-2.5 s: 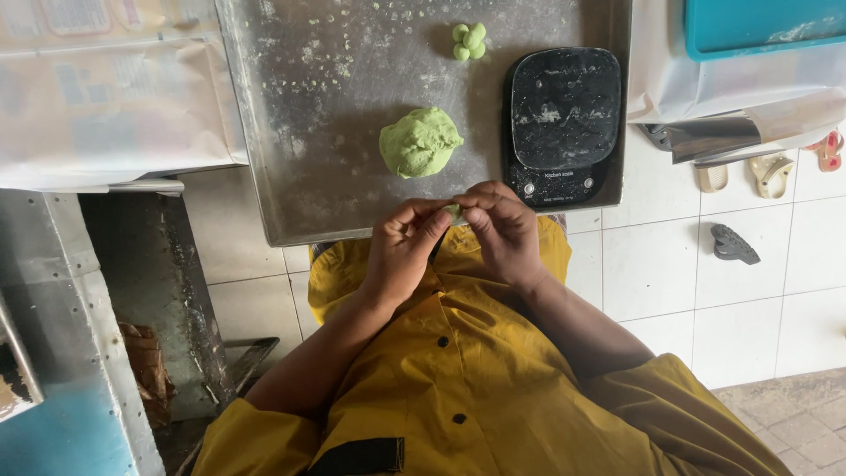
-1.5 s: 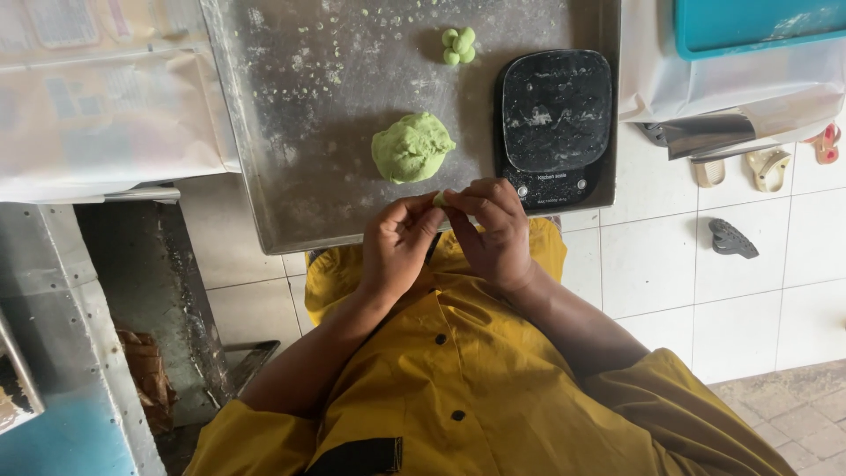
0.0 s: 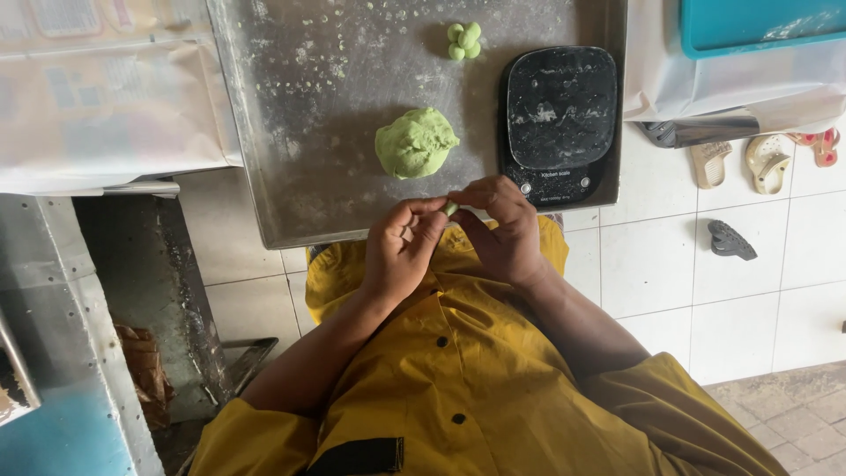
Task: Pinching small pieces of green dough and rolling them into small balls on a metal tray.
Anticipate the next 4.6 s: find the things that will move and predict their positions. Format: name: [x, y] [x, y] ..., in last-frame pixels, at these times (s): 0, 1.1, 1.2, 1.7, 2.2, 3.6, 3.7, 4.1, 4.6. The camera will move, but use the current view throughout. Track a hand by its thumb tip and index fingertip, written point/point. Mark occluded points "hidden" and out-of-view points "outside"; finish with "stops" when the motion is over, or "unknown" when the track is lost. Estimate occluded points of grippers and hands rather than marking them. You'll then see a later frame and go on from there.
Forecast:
right hand: [450, 210]/[453, 196] [445, 217]/[448, 209] [446, 213]/[451, 206] [459, 206]/[459, 200] [451, 224]/[450, 203] [445, 209]/[446, 202] [450, 206]/[446, 203] [445, 216]/[451, 187] [435, 223]/[438, 203]

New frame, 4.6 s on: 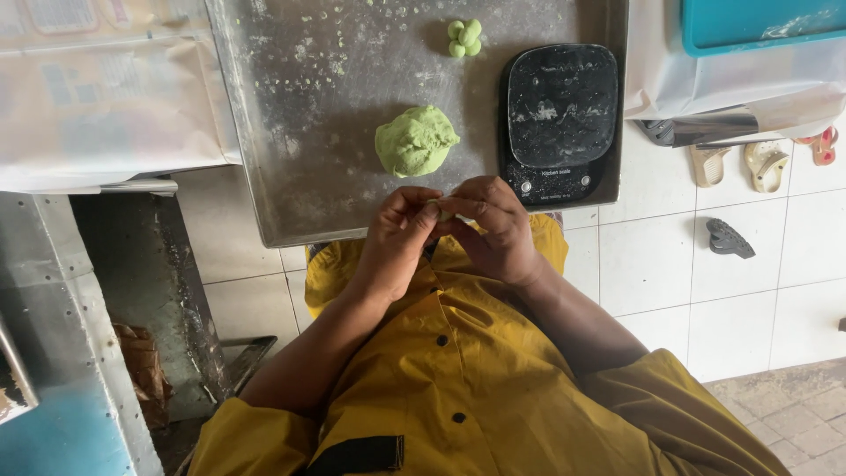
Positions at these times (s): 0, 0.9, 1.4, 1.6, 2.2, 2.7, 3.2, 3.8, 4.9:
small green dough piece: [440, 212] [442, 200] [456, 197] [464, 198] [492, 198] [479, 189] [453, 182] [456, 190] [455, 197]
left hand: [434, 205]/[440, 197] [446, 206]/[444, 185] [452, 196]/[443, 180] [461, 192]/[462, 187] [482, 191]/[488, 197] [471, 187]/[468, 180] [448, 188]/[446, 178] [451, 197]/[446, 185] [437, 206]/[452, 189]
right hand: [437, 222]/[439, 202] [457, 223]/[461, 169] [452, 215]/[453, 188] [462, 208]/[474, 198] [495, 204]/[505, 202] [474, 203]/[483, 178] [461, 187]/[460, 178] [456, 196]/[456, 189] [451, 207]/[458, 189]

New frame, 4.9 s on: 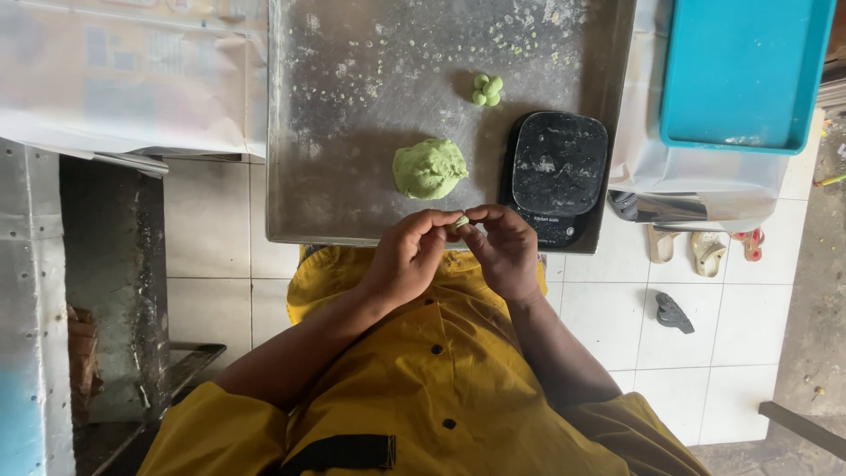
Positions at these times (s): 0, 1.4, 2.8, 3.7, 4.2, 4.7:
small green dough piece: [460, 222] [455, 231] [436, 241] hidden hidden [440, 238]
left hand: [443, 227]/[459, 214] [452, 226]/[452, 212] [396, 165]/[494, 172] [398, 227]/[444, 170] [370, 172]/[467, 147] [392, 163]/[491, 159]
right hand: [453, 231]/[462, 216] [457, 247]/[458, 232] [453, 243]/[449, 229] [408, 272]/[437, 152] [387, 274]/[421, 171] [483, 293]/[517, 128]

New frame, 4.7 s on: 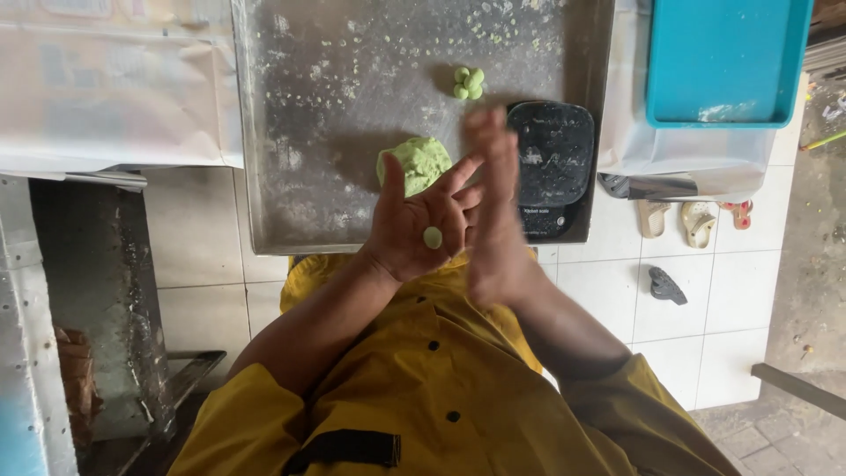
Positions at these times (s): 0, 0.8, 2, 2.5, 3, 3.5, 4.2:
left hand: [378, 165]/[479, 155] [337, 182]/[440, 131] [374, 269]/[400, 170] [349, 174]/[444, 132] [366, 151]/[458, 140] [372, 163]/[456, 158] [342, 187]/[420, 155]
right hand: [478, 303]/[503, 132] [384, 289]/[402, 181] [374, 286]/[377, 170] [416, 238]/[434, 124] [390, 292]/[390, 187] [374, 313]/[364, 206] [363, 325]/[356, 221]

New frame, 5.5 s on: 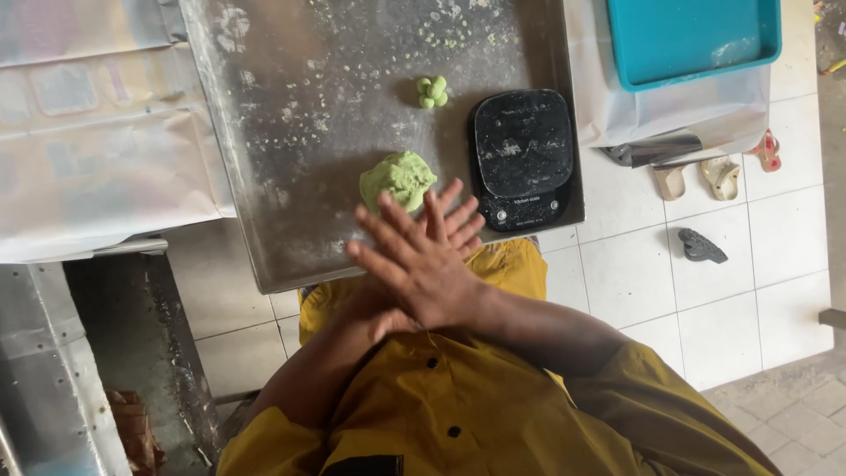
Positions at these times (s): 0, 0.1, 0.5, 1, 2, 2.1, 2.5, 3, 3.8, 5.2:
small green dough piece: hidden hidden hidden hidden hidden hidden [419, 249] [466, 212] stops
left hand: [398, 205]/[441, 176] [383, 207]/[439, 182] [359, 207]/[430, 162] [340, 198]/[425, 166] [367, 195]/[418, 173] [379, 195]/[424, 174] [362, 206]/[439, 185] [332, 181]/[408, 148] [421, 213]/[420, 141] [422, 181]/[399, 126]
right hand: [375, 345]/[345, 242] [377, 311]/[363, 200] [375, 286]/[371, 177] [388, 315]/[373, 209] [345, 312]/[321, 215] [367, 281]/[360, 179] [392, 280]/[394, 182] [498, 187]/[498, 126] [453, 231]/[458, 196] [522, 137]/[536, 118]

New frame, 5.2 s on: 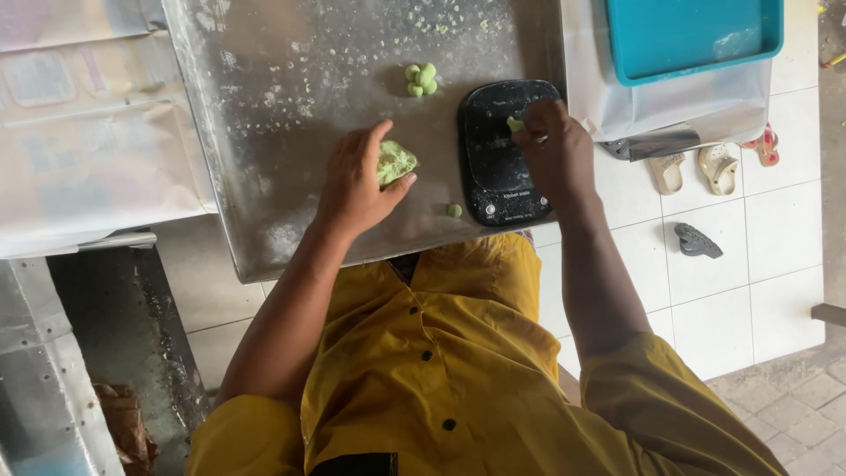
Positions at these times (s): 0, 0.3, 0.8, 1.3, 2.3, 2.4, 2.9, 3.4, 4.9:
small green dough piece: [516, 126] [512, 128] [472, 163] [425, 220] [426, 242] [425, 237] [428, 239] [430, 239] [439, 250]
left hand: [413, 178]/[389, 121] [410, 189]/[391, 132] [418, 192]/[414, 160] [421, 221]/[423, 211] [421, 241]/[423, 235] [418, 238]/[421, 225] [417, 233]/[421, 229] [420, 235]/[424, 230] [440, 250]/[434, 239]
right hand: [515, 134]/[529, 115] [537, 120]/[532, 109] [470, 173]/[479, 151] [427, 233]/[427, 218] [420, 251]/[425, 233] [425, 244]/[428, 230] [426, 250]/[427, 231] [422, 252]/[429, 228] [436, 263]/[438, 242]

